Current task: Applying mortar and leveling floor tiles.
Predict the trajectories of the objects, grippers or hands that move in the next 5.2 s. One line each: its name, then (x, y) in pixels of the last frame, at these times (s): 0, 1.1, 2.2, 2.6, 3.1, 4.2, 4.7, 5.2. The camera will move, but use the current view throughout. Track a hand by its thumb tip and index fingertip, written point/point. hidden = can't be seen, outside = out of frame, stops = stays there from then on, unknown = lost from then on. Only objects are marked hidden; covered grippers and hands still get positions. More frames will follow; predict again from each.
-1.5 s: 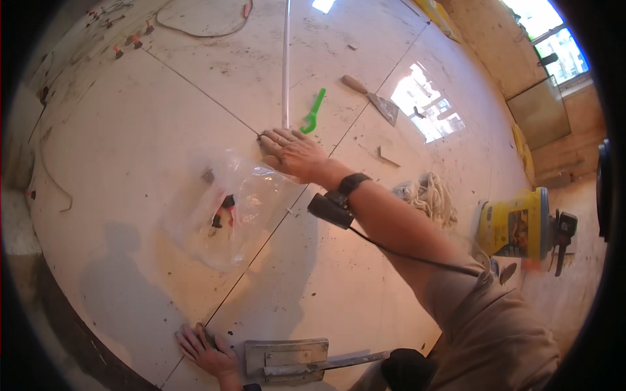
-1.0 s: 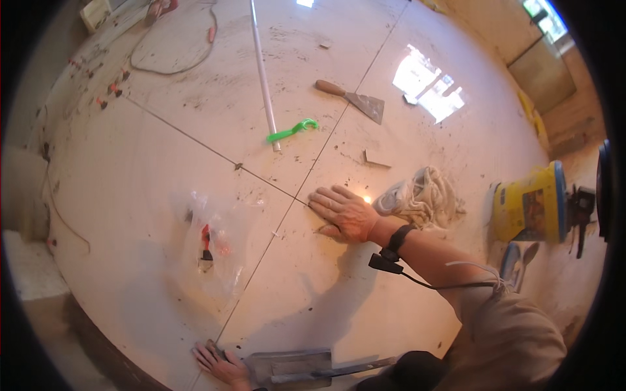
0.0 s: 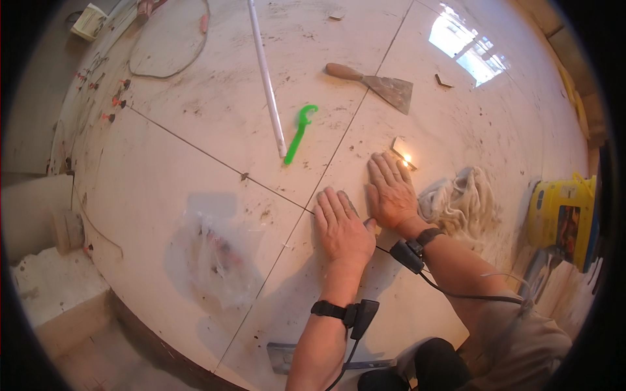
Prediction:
rectangular tile beater with dark handle: (284, 359) (284, 359) (284, 359) (306, 359) (315, 364) (341, 345) (314, 389) (360, 370)
left hand: (370, 214)/(334, 187) (350, 247)/(305, 221) (354, 379)/(314, 382) (354, 378)/(313, 380) unknown
right hand: (372, 186)/(375, 161) (371, 186)/(375, 161) (366, 330)/(368, 316) (345, 357)/(359, 346) (353, 360)/(368, 351) (383, 343)/(392, 328) (368, 379)/(375, 365) (397, 363)/(405, 349)

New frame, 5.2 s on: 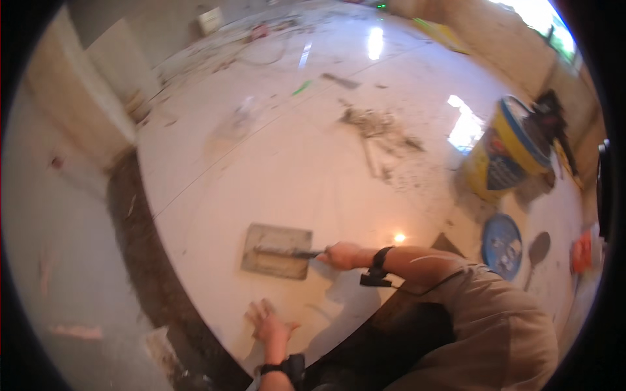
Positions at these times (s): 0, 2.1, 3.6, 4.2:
rectangular tile beater with dark handle: (279, 251) (335, 261) stops
notched steel trowel with wooden handle: hidden (478, 335) (457, 360) (466, 353)
left hand: (299, 326)/(262, 302) (279, 325)/(257, 316) (343, 257)/(342, 225) (344, 253)/(344, 215)
right hand: (319, 257)/(334, 258) (444, 258)/(445, 246) (456, 366)/(457, 367) (453, 368)/(455, 372)

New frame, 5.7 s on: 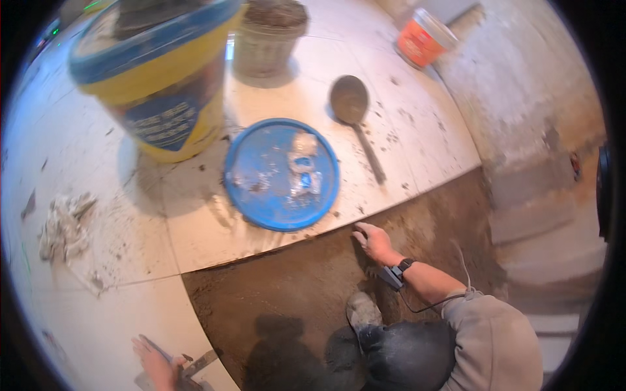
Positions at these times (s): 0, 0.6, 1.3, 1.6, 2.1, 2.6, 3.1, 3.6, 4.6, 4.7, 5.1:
notched steel trowel with wooden handle: (366, 249) (364, 250) (393, 265) (383, 265) (241, 348) outside (221, 348) outside outside outside (289, 389)
left hand: (179, 361)/(138, 337) outside (236, 384)/(224, 382) outside outside outside outside outside outside outside outside
right hand: (358, 234)/(359, 228) (354, 229)/(357, 224) (404, 246)/(408, 243) (415, 260)/(419, 257) (265, 305)/(251, 298) (288, 357)/(281, 359) (238, 304)/(227, 300) (269, 377)/(262, 376) outside (271, 382)/(261, 382) (303, 355)/(295, 350)

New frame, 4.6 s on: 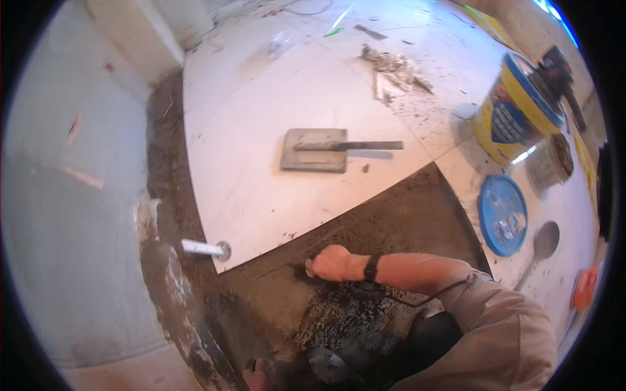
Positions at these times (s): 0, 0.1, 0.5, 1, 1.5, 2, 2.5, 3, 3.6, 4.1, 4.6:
notched steel trowel with wooden handle: (298, 264) (315, 237) (375, 249) (310, 253) (358, 219) (382, 199) (394, 206) (444, 266) (477, 271) (465, 239) (455, 222)
left hand: (258, 359)/(266, 360) (263, 354)/(268, 354) (254, 333)/(255, 332) (232, 347)/(229, 340) (239, 340)/(238, 336) (254, 330)/(252, 327) (260, 324)/(258, 321) (244, 273)/(240, 270) (297, 280)/(293, 274) (283, 284)/(280, 284) (282, 289)/(281, 292)
right hand: (322, 271)/(317, 262) (335, 252)/(330, 243) (391, 271)/(394, 264) (313, 256)/(318, 262) (365, 217)/(370, 228) (389, 199)/(393, 205) (404, 207)/(407, 212) (444, 292)/(447, 288) (462, 290)/(466, 289) (452, 259)/(458, 257) (438, 241)/(443, 238)

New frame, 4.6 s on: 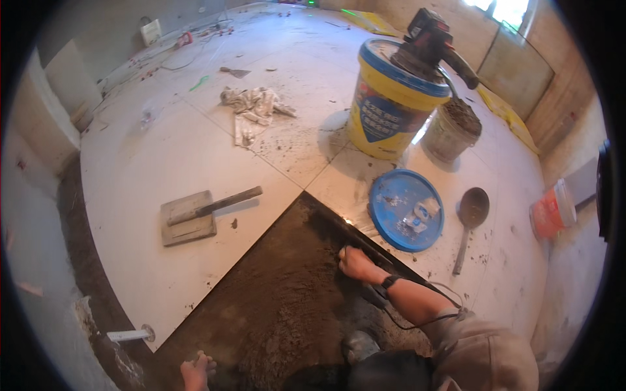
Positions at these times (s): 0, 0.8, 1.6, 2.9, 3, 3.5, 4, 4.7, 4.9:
notched steel trowel with wooden handle: (352, 239) (391, 304) (485, 341) (391, 292) (390, 291) (423, 332) (452, 364) (437, 320) (440, 321)
left hand: (204, 354)/(208, 357) (221, 336)/(220, 335) (241, 331)/(242, 334) (218, 305)/(219, 312) (213, 294)/(216, 304) (280, 258)/(275, 257) (409, 277)/(422, 258) (395, 276)/(409, 255) (394, 275)/(409, 254)
right hand: (340, 264)/(345, 259) (386, 330)/(386, 325) (477, 362)/(480, 357) (388, 313)/(391, 309) (387, 314)/(391, 310) (405, 355)/(411, 350) (453, 368)/(451, 371) (432, 326)/(431, 327) (436, 327)/(435, 329)

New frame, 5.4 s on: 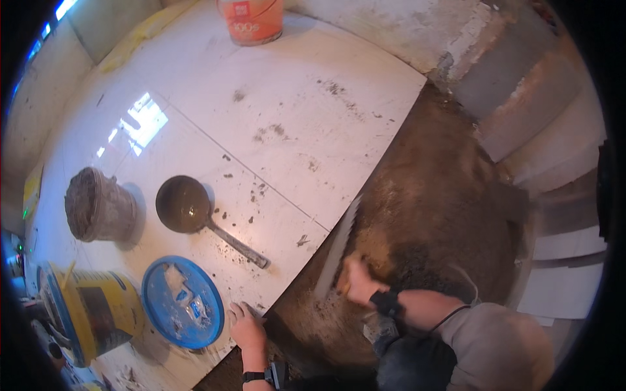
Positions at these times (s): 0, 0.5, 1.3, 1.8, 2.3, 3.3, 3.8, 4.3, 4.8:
rectangular tile beater with dark handle: outside outside outside outside outside outside outside (329, 175) (336, 182)
left hand: (263, 321)/(241, 304) (266, 320)/(246, 305) (256, 307)/(247, 300) (262, 363)/(246, 352) outside outside outside (373, 201)/(368, 189) (345, 248)/(323, 234)
right hand: (347, 257)/(346, 262) (409, 209)/(415, 193) (325, 208)/(323, 205) (324, 199)/(322, 199) (327, 203)/(327, 200) (380, 293)/(382, 288) (288, 305)/(300, 315) (359, 181)/(350, 189) (370, 202)/(375, 213)

